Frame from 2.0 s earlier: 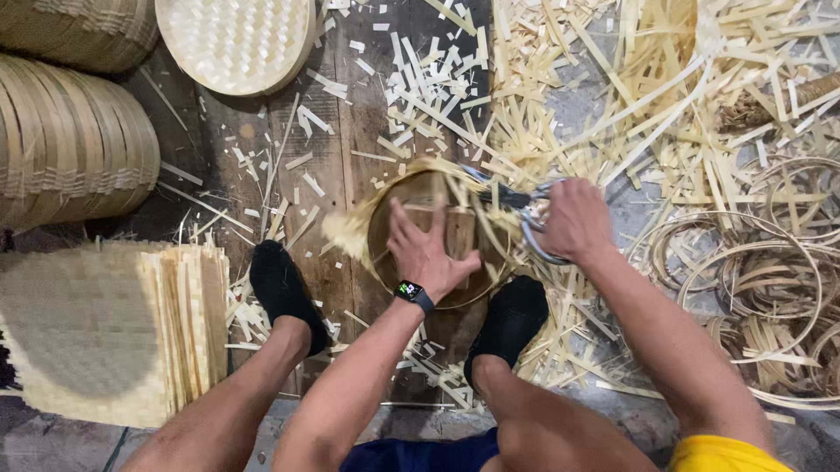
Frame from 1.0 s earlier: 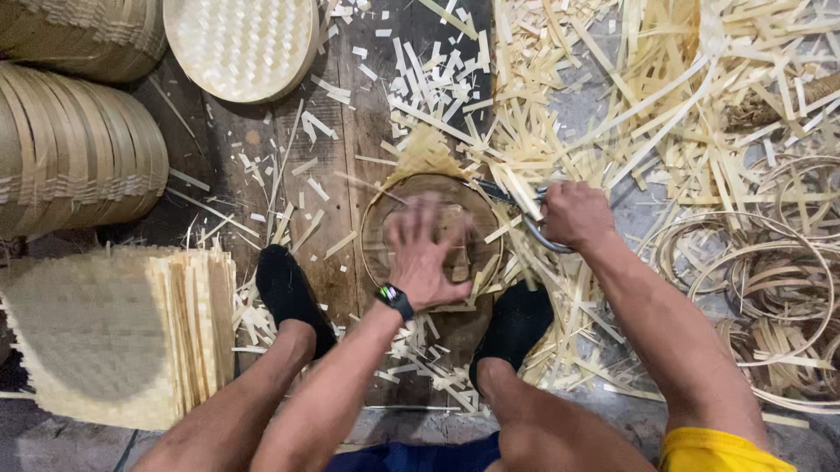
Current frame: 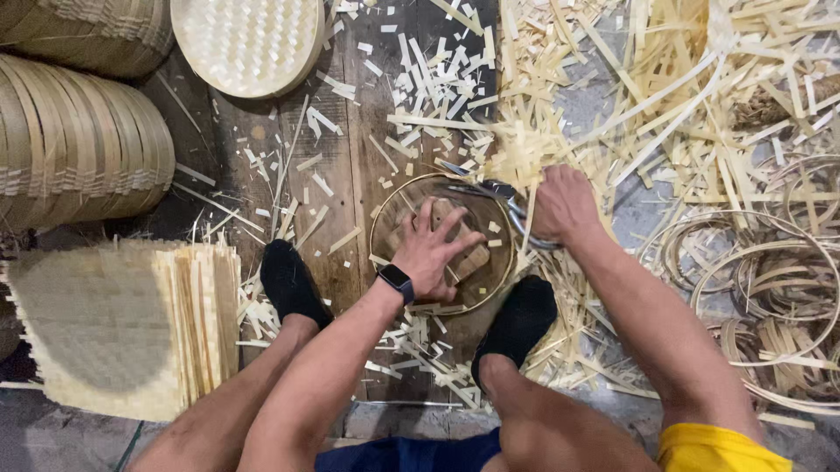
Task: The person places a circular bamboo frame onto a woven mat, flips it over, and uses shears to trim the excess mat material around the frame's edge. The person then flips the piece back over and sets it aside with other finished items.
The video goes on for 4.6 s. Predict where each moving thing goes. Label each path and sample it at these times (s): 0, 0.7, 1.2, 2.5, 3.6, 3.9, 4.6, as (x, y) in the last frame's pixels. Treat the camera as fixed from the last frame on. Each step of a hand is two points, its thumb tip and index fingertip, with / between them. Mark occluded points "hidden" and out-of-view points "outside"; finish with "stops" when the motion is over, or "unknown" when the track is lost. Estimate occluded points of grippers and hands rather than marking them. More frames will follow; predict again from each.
large metal shears: (504, 194) (598, 146) (626, 143) stops
round wooden mold with block base: (441, 244) (435, 243) (443, 248) (440, 225) (475, 225) (481, 230) (586, 197)
round woven bamboo tray: (441, 244) (435, 244) (442, 249) (442, 225) (466, 201) (472, 204) (395, 209)
left hand: (447, 296)/(478, 238) (453, 296)/(471, 218) (462, 185)/(454, 182) (393, 251)/(397, 254) (424, 227)/(417, 191) (442, 234)/(434, 200) (323, 183)/(322, 181)
right hand: (537, 213)/(562, 201) (583, 163)/(605, 175) (498, 233)/(504, 232) (499, 252)/(492, 256) (468, 246)/(504, 193) (487, 248)/(509, 190) (597, 224)/(622, 179)

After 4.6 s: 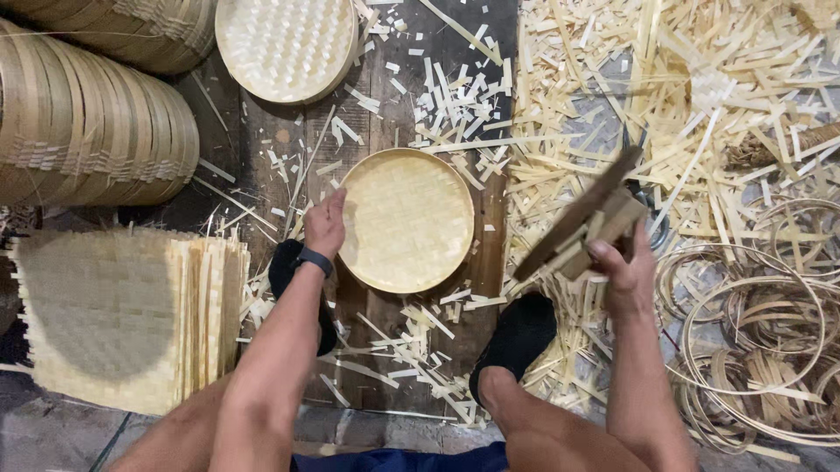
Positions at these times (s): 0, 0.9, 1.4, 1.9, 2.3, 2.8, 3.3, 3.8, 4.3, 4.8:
round wooden mold with block base: (587, 220) (572, 222) (566, 204) (539, 208) (409, 237) (386, 247) (386, 247) hidden hidden hidden
round woven bamboo tray: (404, 220) (329, 47) (261, 9) (260, 28) stops
woven bamboo mat: (102, 320) (102, 320) (102, 320) (102, 320) (102, 320) (78, 350) (111, 314) (378, 212) (430, 222) (423, 210)
thin bamboo hoop: hidden hidden hidden hidden hidden hidden hidden hidden (708, 342) (753, 323)
left hand: (339, 189)/(338, 188) (331, 145)/(344, 131) (290, 97)/(299, 78) (377, 147)/(372, 141) (363, 213)/(361, 208) (161, 327)/(138, 318) (172, 268)/(175, 264) (404, 320)/(407, 313) (359, 228)/(347, 218) (356, 222)/(331, 207)
right hand: (595, 249)/(621, 211) (553, 239)/(632, 202) (553, 232)/(630, 193) (570, 231)/(585, 202) (485, 243)/(481, 246) (493, 281)/(498, 274) (480, 291)/(488, 287) (511, 259)/(491, 260) (493, 245)/(503, 237) (628, 324)/(656, 310)

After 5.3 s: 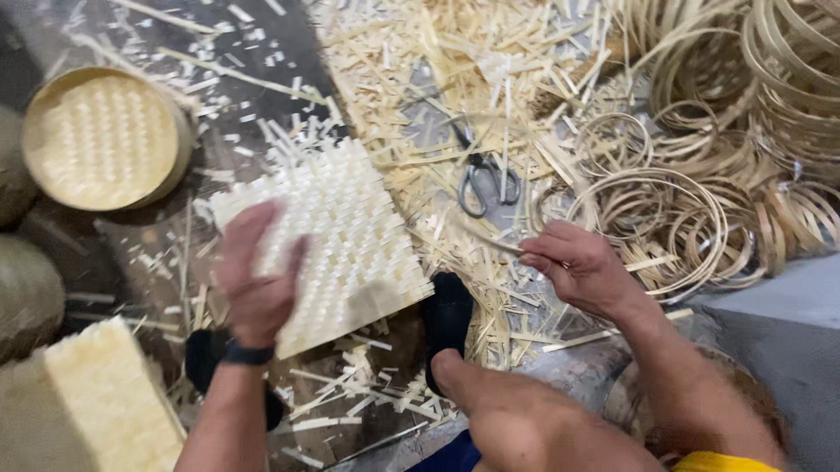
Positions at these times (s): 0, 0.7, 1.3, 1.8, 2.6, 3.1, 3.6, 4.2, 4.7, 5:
thin bamboo hoop: (518, 190) (301, 318) (220, 216) (229, 465) (246, 287) (248, 279) (268, 261) (307, 259) (330, 250) (331, 257)
left hand: (303, 243)/(275, 212) (221, 211)/(221, 254) (147, 231)/(177, 239) (218, 226)/(269, 296) (158, 232)/(183, 255) (166, 246)/(189, 269) (210, 259)/(211, 261) (264, 272)/(260, 269) (280, 265)/(272, 260) (281, 263)/(273, 261)
right hand: (530, 259)/(532, 255) (390, 152)/(424, 196) (314, 297)/(300, 275) (250, 297)/(241, 284) (391, 158)/(377, 184) (391, 169)/(383, 202) (376, 208)/(379, 200) (387, 217)/(391, 207) (399, 208)/(407, 209) (402, 209)/(406, 201)

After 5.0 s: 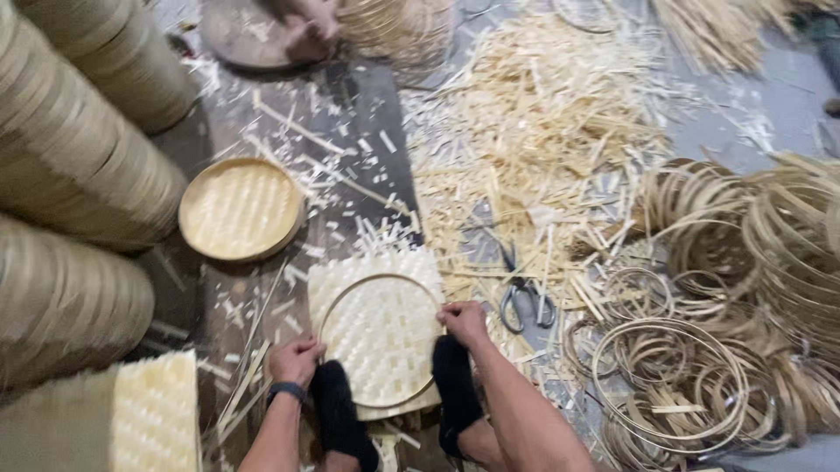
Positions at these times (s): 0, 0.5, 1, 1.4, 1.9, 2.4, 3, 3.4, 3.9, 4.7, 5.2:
large metal shears: (518, 282) (518, 282) (518, 282) (518, 282) (518, 282) (518, 282) (518, 282) (522, 296) (524, 349) (467, 340) (451, 331)
round wooden mold with block base: hidden hidden hidden hidden hidden hidden (381, 321) (378, 353) (376, 356) (399, 348) (403, 352)
woven bamboo mat: (378, 333) (395, 315) (404, 299) (416, 320) (395, 329) (393, 332) (384, 312) (386, 356) (380, 355) (402, 347) (405, 353)
thin bamboo hoop: (381, 341) (394, 325) (401, 313) (407, 323) (392, 332) (391, 335) (381, 314) (379, 356) (376, 357) (399, 348) (403, 352)
left hand: (325, 342)/(317, 339) (374, 276)/(370, 264) (386, 262)/(385, 253) (388, 272)/(386, 275) (381, 269)/(372, 285) (358, 273)/(351, 286) (364, 297)/(340, 292) (335, 419)/(348, 393) (404, 379)/(362, 324) (430, 355)/(385, 318) (425, 380)/(407, 321)
right hand: (441, 315)/(445, 309) (390, 384)/(378, 345) (386, 361)/(383, 347) (403, 271)/(400, 272) (415, 264)/(417, 280) (421, 267)/(425, 280) (534, 278)/(546, 283) (511, 337)/(521, 318) (515, 366)/(518, 363) (469, 346)/(485, 339) (469, 340)/(488, 333)

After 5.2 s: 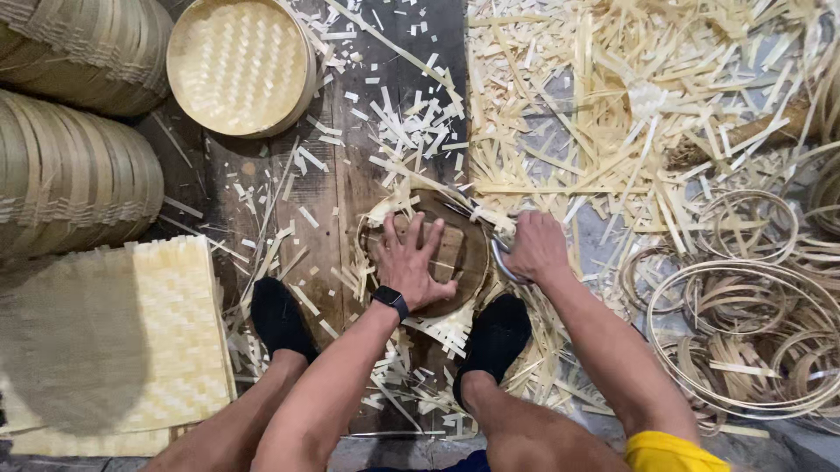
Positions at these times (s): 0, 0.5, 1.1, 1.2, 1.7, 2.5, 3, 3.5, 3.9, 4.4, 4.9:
large metal shears: (493, 228) (501, 233) (496, 236) (491, 234) (493, 231) (490, 237) (489, 238) (479, 234) (471, 234) (469, 239) (570, 206)
round wooden mold with block base: (427, 254) (423, 263) (422, 267) (427, 269) (417, 268) (415, 273) (411, 274) (410, 277) (408, 281) (407, 286) (413, 290)
woven bamboo mat: (427, 258) (421, 266) (422, 267) (427, 269) (417, 268) (415, 273) (411, 274) (410, 277) hidden hidden hidden
thin bamboo hoop: (427, 254) (423, 263) (422, 267) (427, 269) (417, 268) (415, 273) (411, 274) (410, 277) (408, 281) (407, 286) (413, 290)
left hand: (450, 287)/(435, 219) (447, 295)/(437, 229) (463, 295)/(420, 226) (460, 303)/(426, 229) (454, 300)/(425, 230) (447, 313)/(438, 244) (456, 295)/(421, 234) (449, 308)/(427, 241) (431, 326)/(439, 257) (427, 329)/(452, 284) (435, 244)/(423, 223)
right hand: (512, 246)/(537, 240) (528, 244)/(533, 228) (514, 238)/(532, 236) (508, 245)/(535, 234) (502, 247)/(529, 226) (501, 257)/(524, 243) (506, 254)/(516, 231) (507, 249)/(518, 230) (490, 252)/(509, 230) (485, 256)/(507, 239) (545, 243)/(586, 227)

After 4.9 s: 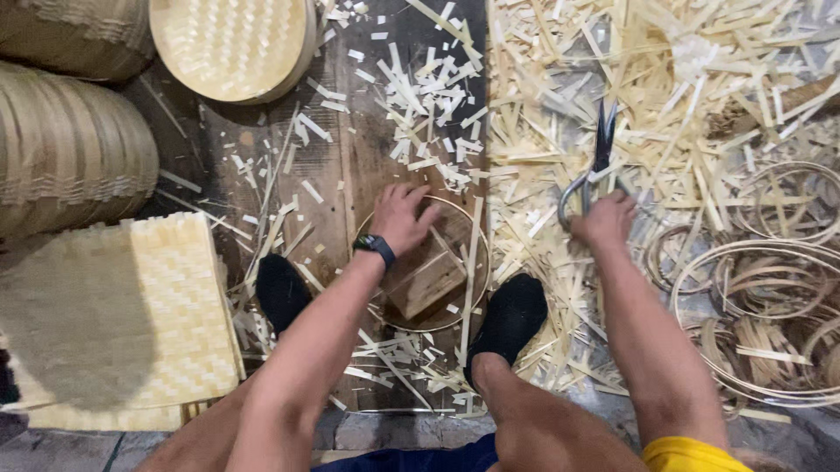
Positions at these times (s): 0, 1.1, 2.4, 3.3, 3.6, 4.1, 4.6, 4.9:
round wooden mold with block base: (423, 262) (419, 269) (460, 217) (494, 243) (441, 214) (434, 218) (426, 223) (426, 223)
woven bamboo mat: hidden hidden (440, 214) (328, 207) (342, 203) (413, 211) (366, 107) outside
thin bamboo hoop: (423, 262) (419, 270) (443, 214) (328, 207) (342, 203) (413, 211) (366, 107) outside
left hand: (447, 214)/(433, 190) (367, 241)/(360, 238) (407, 272)/(396, 247) (238, 189)/(267, 220) (246, 171)/(258, 170) (439, 221)/(420, 188) (338, 191)/(348, 178) (233, 100)/(240, 79)
right hand: (566, 211)/(613, 195) (605, 155)/(590, 159) (439, 281)/(522, 190) (527, 266)/(497, 235) (504, 236)/(472, 231) (499, 277)/(496, 270) (489, 281)/(487, 275) (487, 284)/(487, 278)

